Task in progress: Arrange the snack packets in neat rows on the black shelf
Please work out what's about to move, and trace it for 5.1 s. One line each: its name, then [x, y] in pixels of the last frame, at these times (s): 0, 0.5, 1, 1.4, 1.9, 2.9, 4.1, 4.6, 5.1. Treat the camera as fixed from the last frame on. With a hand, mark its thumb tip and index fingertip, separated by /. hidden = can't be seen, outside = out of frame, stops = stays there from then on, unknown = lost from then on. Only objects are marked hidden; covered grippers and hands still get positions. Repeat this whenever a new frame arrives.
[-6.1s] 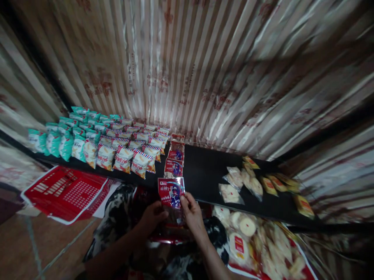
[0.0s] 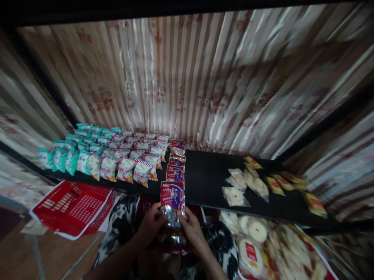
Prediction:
red and silver snack packet: [173, 204] [179, 170] [178, 160] [178, 160] [176, 157] stops
red and silver snack packet: hidden hidden hidden hidden hidden hidden [162, 218] [174, 200] [178, 174]
left hand: [167, 215]/[166, 208] [172, 177]/[170, 166] [172, 166]/[173, 160] [173, 166]/[174, 163] [174, 169]/[176, 165] [156, 228]/[158, 227] [161, 222]/[162, 222] [172, 204]/[173, 205] [173, 188]/[173, 180]
right hand: [178, 211]/[174, 209] [184, 173]/[185, 168] [184, 164]/[186, 158] [182, 166]/[183, 162] [184, 167]/[184, 164] [166, 227]/[160, 228] [176, 204]/[176, 207] [181, 210]/[180, 208] [184, 177]/[189, 173]

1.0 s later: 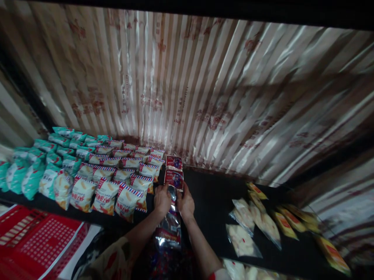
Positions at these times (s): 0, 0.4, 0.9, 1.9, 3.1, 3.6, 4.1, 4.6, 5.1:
red and silver snack packet: hidden hidden hidden hidden outside [168, 263] [174, 209] [167, 209] [167, 210]
left hand: [166, 192]/[168, 183] [167, 192]/[168, 186] [168, 198]/[171, 192] outside outside [163, 259]/[165, 258] [166, 226]/[166, 213] [155, 229]/[158, 213] [153, 226]/[154, 215]
right hand: [180, 191]/[183, 182] [178, 192]/[179, 186] [181, 196]/[181, 190] outside [169, 264]/[169, 265] [176, 275]/[174, 265] [181, 211]/[186, 203] [174, 214]/[179, 202] [175, 219]/[180, 208]

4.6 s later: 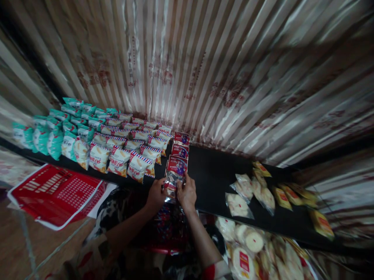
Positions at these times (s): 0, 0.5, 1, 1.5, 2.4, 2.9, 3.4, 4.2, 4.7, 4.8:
red and silver snack packet: hidden hidden hidden hidden hidden [159, 202] [177, 199] [187, 164] [184, 150] [183, 148]
left hand: [163, 191]/[166, 180] [161, 188]/[162, 181] [143, 234]/[148, 229] [151, 226]/[157, 225] unknown
right hand: [180, 181]/[185, 172] [182, 184]/[186, 176] [164, 231]/[159, 226] [166, 222]/[163, 209] unknown

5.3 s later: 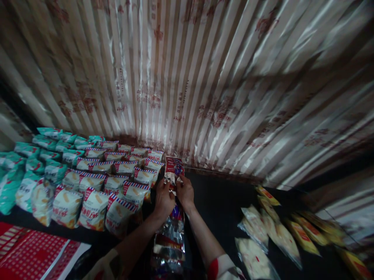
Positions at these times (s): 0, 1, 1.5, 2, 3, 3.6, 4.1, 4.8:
red and silver snack packet: hidden hidden hidden hidden outside outside outside [180, 203]
left hand: [169, 193]/[170, 182] [171, 193]/[172, 180] outside [151, 279]/[150, 276] outside outside unknown
right hand: [179, 182]/[179, 176] [177, 178]/[180, 173] outside outside outside outside [195, 279]/[194, 266] [187, 200]/[187, 197]

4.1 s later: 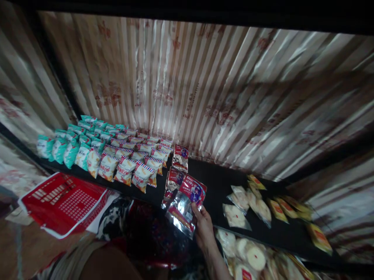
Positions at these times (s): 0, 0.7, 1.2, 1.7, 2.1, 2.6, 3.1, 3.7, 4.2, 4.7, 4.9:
red and silver snack packet: [186, 204] [186, 169] [180, 164] [180, 163] [179, 163] [179, 163] [179, 163] [179, 163] hidden hidden hidden
red and silver snack packet: hidden hidden hidden hidden hidden hidden hidden [185, 192] [185, 167] [181, 155] [181, 153]
right hand: [192, 204]/[192, 203] [190, 170]/[190, 170] [185, 167]/[188, 163] [181, 169]/[183, 164] [187, 187]/[185, 184] [158, 236]/[151, 230] [161, 239]/[155, 233] [189, 196]/[185, 194] [189, 168]/[193, 164] [184, 157]/[184, 155] [183, 155]/[184, 154]

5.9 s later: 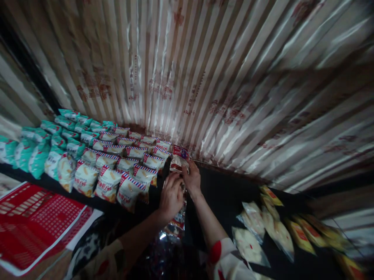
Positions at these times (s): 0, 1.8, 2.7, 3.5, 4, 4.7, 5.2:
red and silver snack packet: hidden hidden [153, 258] [176, 196] [175, 189] stops
left hand: [177, 190]/[185, 182] [147, 241]/[150, 238] outside/[136, 279] [166, 211]/[168, 196] [167, 207]/[169, 196] [160, 215]/[163, 203] outside

